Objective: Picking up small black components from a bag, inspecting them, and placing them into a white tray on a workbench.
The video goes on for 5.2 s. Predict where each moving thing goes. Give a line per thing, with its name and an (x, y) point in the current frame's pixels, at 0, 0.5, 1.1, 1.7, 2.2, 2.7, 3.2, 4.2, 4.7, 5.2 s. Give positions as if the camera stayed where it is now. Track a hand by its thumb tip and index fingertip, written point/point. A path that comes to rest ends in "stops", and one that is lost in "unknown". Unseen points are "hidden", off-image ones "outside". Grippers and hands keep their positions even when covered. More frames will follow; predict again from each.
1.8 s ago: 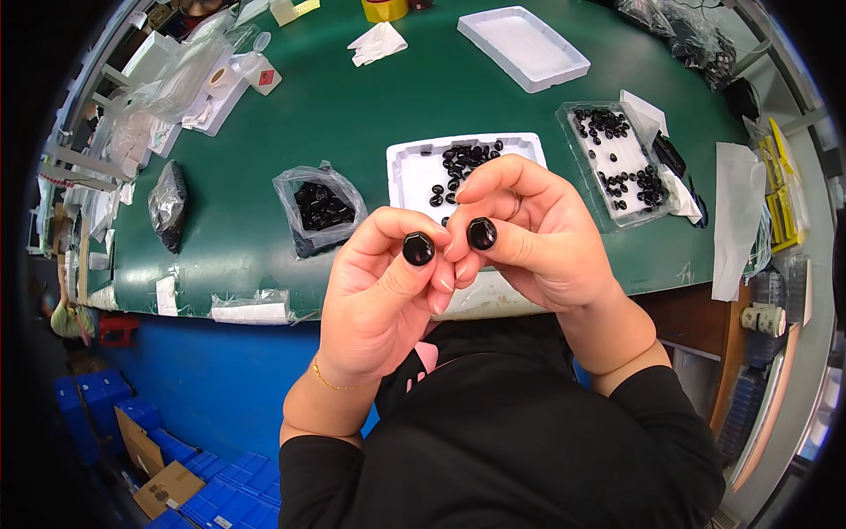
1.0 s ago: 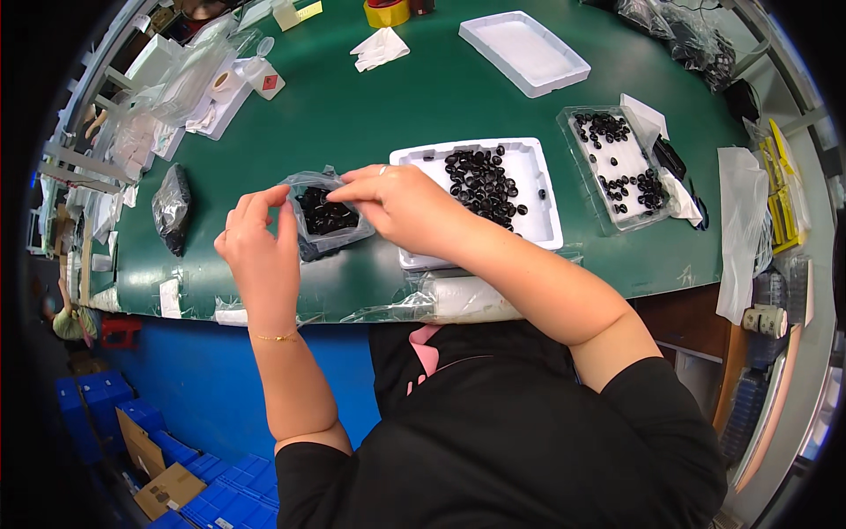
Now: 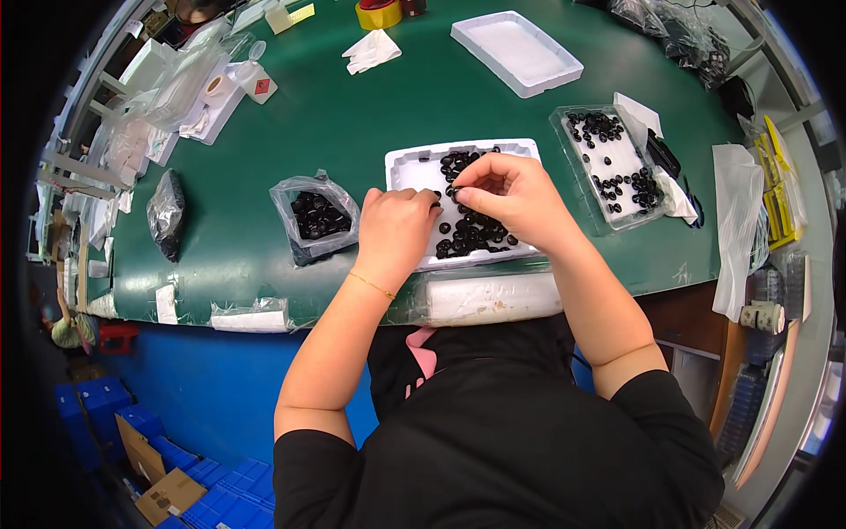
small glossy black round component: (436, 196) (422, 227) (421, 262) (442, 207) hidden hidden hidden (455, 223) (454, 241) (434, 242)
small glossy black round component: (453, 192) (469, 235) (459, 251) (441, 305) (495, 248) (452, 252) (464, 241) (492, 217) (492, 234) (492, 235)
left hand: (437, 214)/(429, 210) (432, 237)/(417, 242) (422, 277)/(400, 233) (441, 216)/(431, 202) (453, 208)/(446, 199) (463, 206)/(456, 197) (468, 202)/(461, 192) (458, 239)/(439, 206) (454, 249)/(445, 226) (430, 243)/(456, 236)
right hand: (461, 198)/(460, 189) (479, 244)/(468, 223) (468, 258)/(459, 235) (461, 292)/(455, 296) (500, 242)/(498, 243) (459, 242)/(453, 235) (475, 258)/(479, 254) (494, 226)/(493, 203) (491, 237)/(489, 211) (501, 230)/(477, 212)

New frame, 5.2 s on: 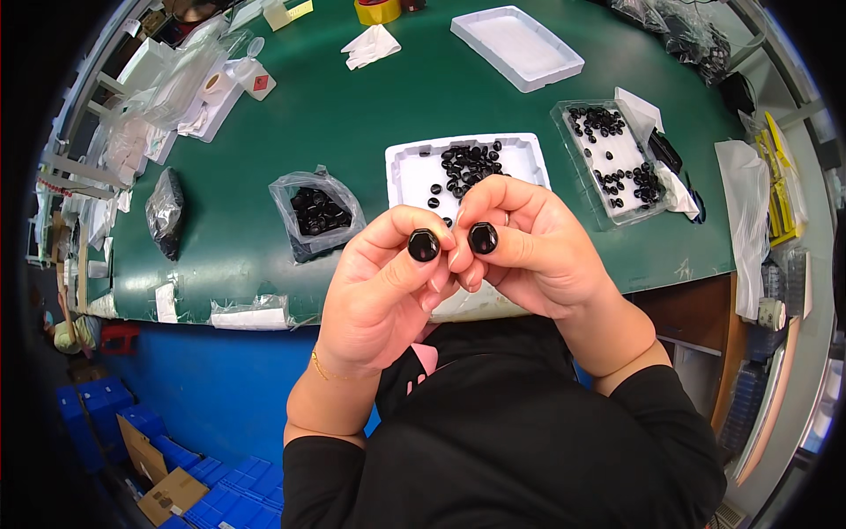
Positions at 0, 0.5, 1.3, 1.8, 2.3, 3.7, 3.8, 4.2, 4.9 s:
small glossy black round component: (423, 246) (317, 200) hidden hidden hidden hidden hidden hidden hidden
small glossy black round component: (482, 238) (379, 210) hidden hidden hidden hidden hidden hidden hidden
small glossy black round component: hidden hidden (435, 192) (434, 222) (433, 255) (307, 202) (290, 194) hidden hidden
small glossy black round component: hidden hidden hidden (470, 209) (465, 250) (350, 203) hidden hidden hidden
left hand: (418, 248)/(445, 240) (322, 206)/(324, 202) (427, 189)/(429, 186) (431, 227)/(429, 212) (433, 265)/(416, 242) (307, 211)/(306, 199) (288, 207)/(283, 196) (412, 204)/(413, 192) (421, 204)/(429, 201)
right hand: (491, 233)/(467, 215) (391, 204)/(379, 194) (462, 194)/(461, 186) (469, 210)/(461, 207) (470, 252)/(461, 228) (359, 205)/(347, 193) (347, 205)/(335, 193) (454, 175)/(450, 172) (448, 196)/(447, 188)

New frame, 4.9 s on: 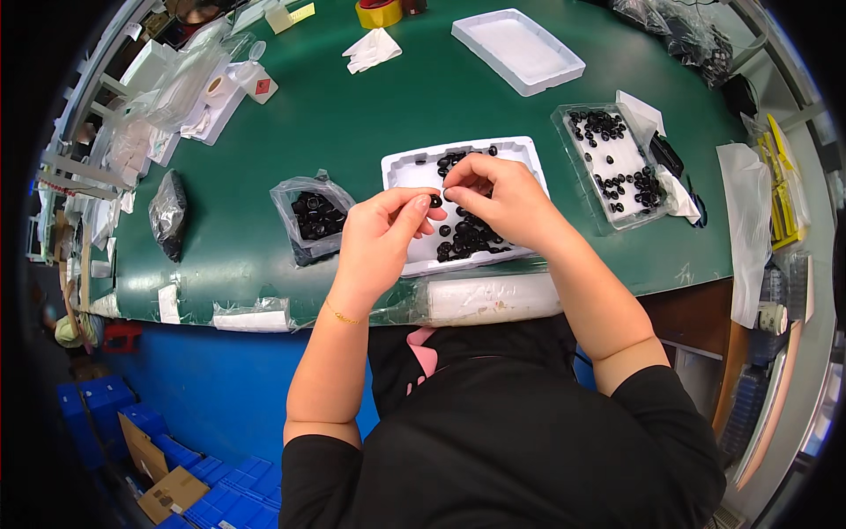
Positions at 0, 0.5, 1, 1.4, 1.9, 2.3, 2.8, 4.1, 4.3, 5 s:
small glossy black round component: (435, 201) (429, 243) (430, 251) (422, 258) (412, 257) (299, 230) hidden hidden hidden hidden
small glossy black round component: (448, 194) (461, 241) (458, 247) (475, 246) (478, 239) (360, 247) hidden hidden hidden hidden
left hand: (428, 205)/(436, 202) (427, 253)/(425, 224) (426, 262)/(410, 238) (421, 264)/(420, 245) (412, 254)/(427, 253) (296, 235)/(286, 217) (391, 198)/(387, 185) (430, 272)/(397, 200) (438, 275)/(402, 208) (402, 265)/(415, 249)
right hand: (455, 198)/(454, 190) (465, 250)/(462, 214) (464, 258)/(460, 233) (476, 243)/(468, 203) (485, 233)/(473, 207) (380, 243)/(359, 232) (448, 172)/(443, 167) (470, 265)/(460, 219) (469, 268)/(463, 227) (480, 239)/(465, 212)

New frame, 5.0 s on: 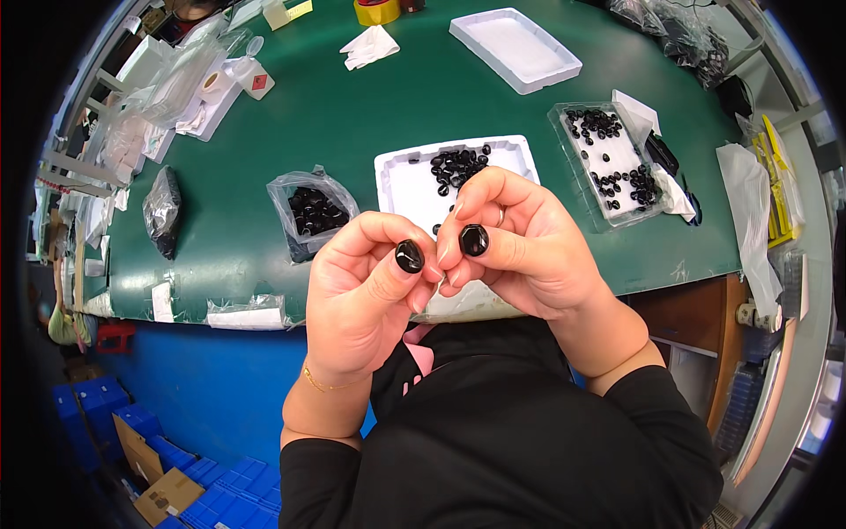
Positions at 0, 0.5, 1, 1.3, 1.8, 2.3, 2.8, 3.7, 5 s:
small glossy black round component: (410, 257) (405, 248) (389, 241) (382, 236) (353, 219) (397, 230) (397, 236) hidden hidden
small glossy black round component: (473, 241) (470, 233) (451, 223) (417, 195) hidden hidden hidden hidden hidden
left hand: (402, 258)/(414, 242) (400, 242)/(422, 242) (386, 237)/(407, 233) (378, 234)/(390, 223) (350, 219)/(356, 210) (394, 231)/(401, 220) (397, 239)/(403, 235) (431, 228)/(436, 226) (436, 265)/(419, 244)
right hand: (480, 232)/(465, 206) (476, 226)/(461, 211) (461, 216)/(443, 205) (427, 192)/(416, 181) (373, 166)/(362, 157) (438, 221)/(429, 199) (477, 241)/(476, 238) (477, 212)/(474, 205) (465, 256)/(466, 214)

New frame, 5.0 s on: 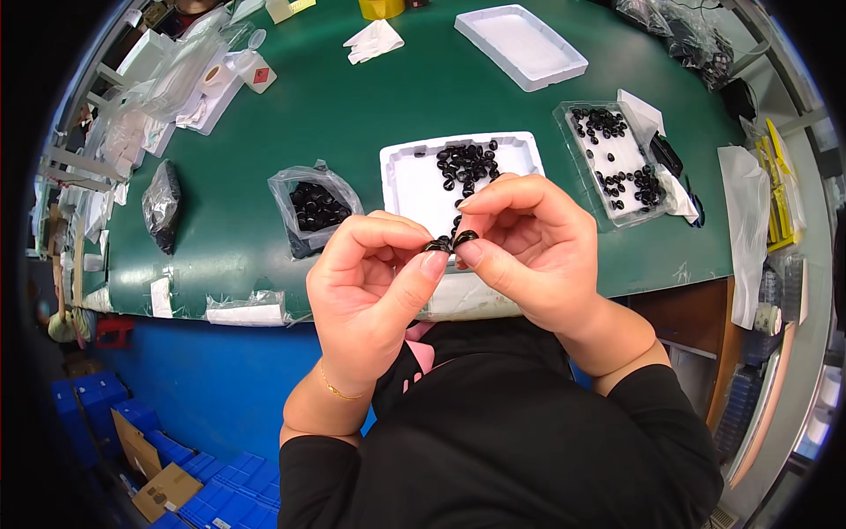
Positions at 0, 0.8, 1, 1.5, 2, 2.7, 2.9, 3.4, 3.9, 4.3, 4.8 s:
small glossy black round component: (438, 247) (411, 243) (412, 244) (400, 244) hidden hidden hidden hidden hidden hidden hidden
small glossy black round component: hidden hidden hidden hidden hidden hidden hidden (451, 210) (444, 207) (441, 244) (438, 268)
small glossy black round component: hidden hidden hidden hidden hidden hidden hidden (465, 212) (463, 204) (480, 241) (471, 268)
left hand: (438, 262)/(422, 241) (404, 241)/(427, 236) (409, 239)/(430, 235) (392, 241)/(412, 233) (304, 204)/(300, 197) (472, 226)/(471, 203) (455, 222)/(452, 200) (449, 223)/(438, 219) (442, 217)/(431, 218) (433, 254)/(438, 239) (434, 275)/(419, 255)
right hand: (468, 254)/(471, 211) (485, 238)/(468, 197) (484, 237)/(470, 206) (466, 234)/(449, 215) (345, 204)/(330, 202) (503, 215)/(495, 187) (474, 215)/(463, 195) (471, 212)/(463, 203) (472, 206)/(465, 196) (486, 238)/(474, 229) (472, 275)/(462, 229)

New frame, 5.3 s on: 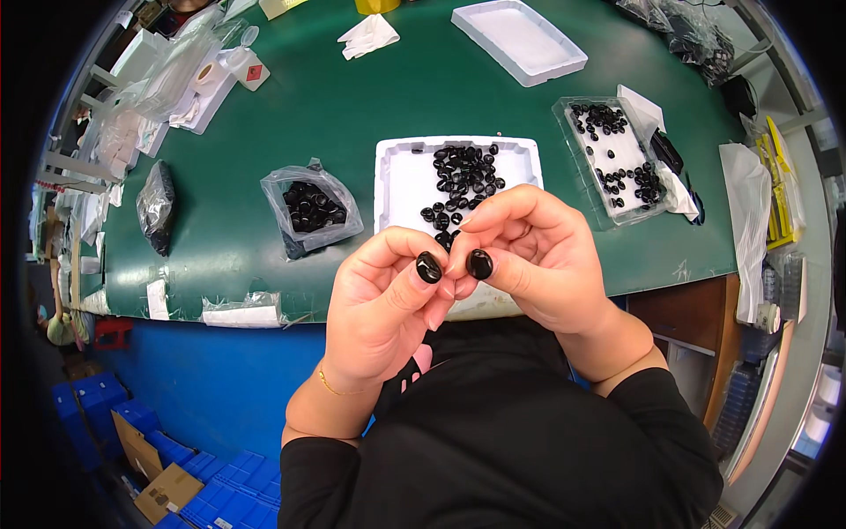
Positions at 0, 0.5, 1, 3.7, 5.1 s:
small glossy black round component: (428, 267) (424, 266) (290, 206) hidden hidden
small glossy black round component: (478, 264) (483, 246) hidden hidden hidden
left hand: (422, 265)/(434, 257) (417, 262)/(441, 258) (287, 214)/(282, 202) (247, 214)/(224, 118) (452, 235)/(442, 205)
right hand: (478, 262)/(470, 219) (493, 241)/(471, 219) (346, 194)/(331, 189) unknown

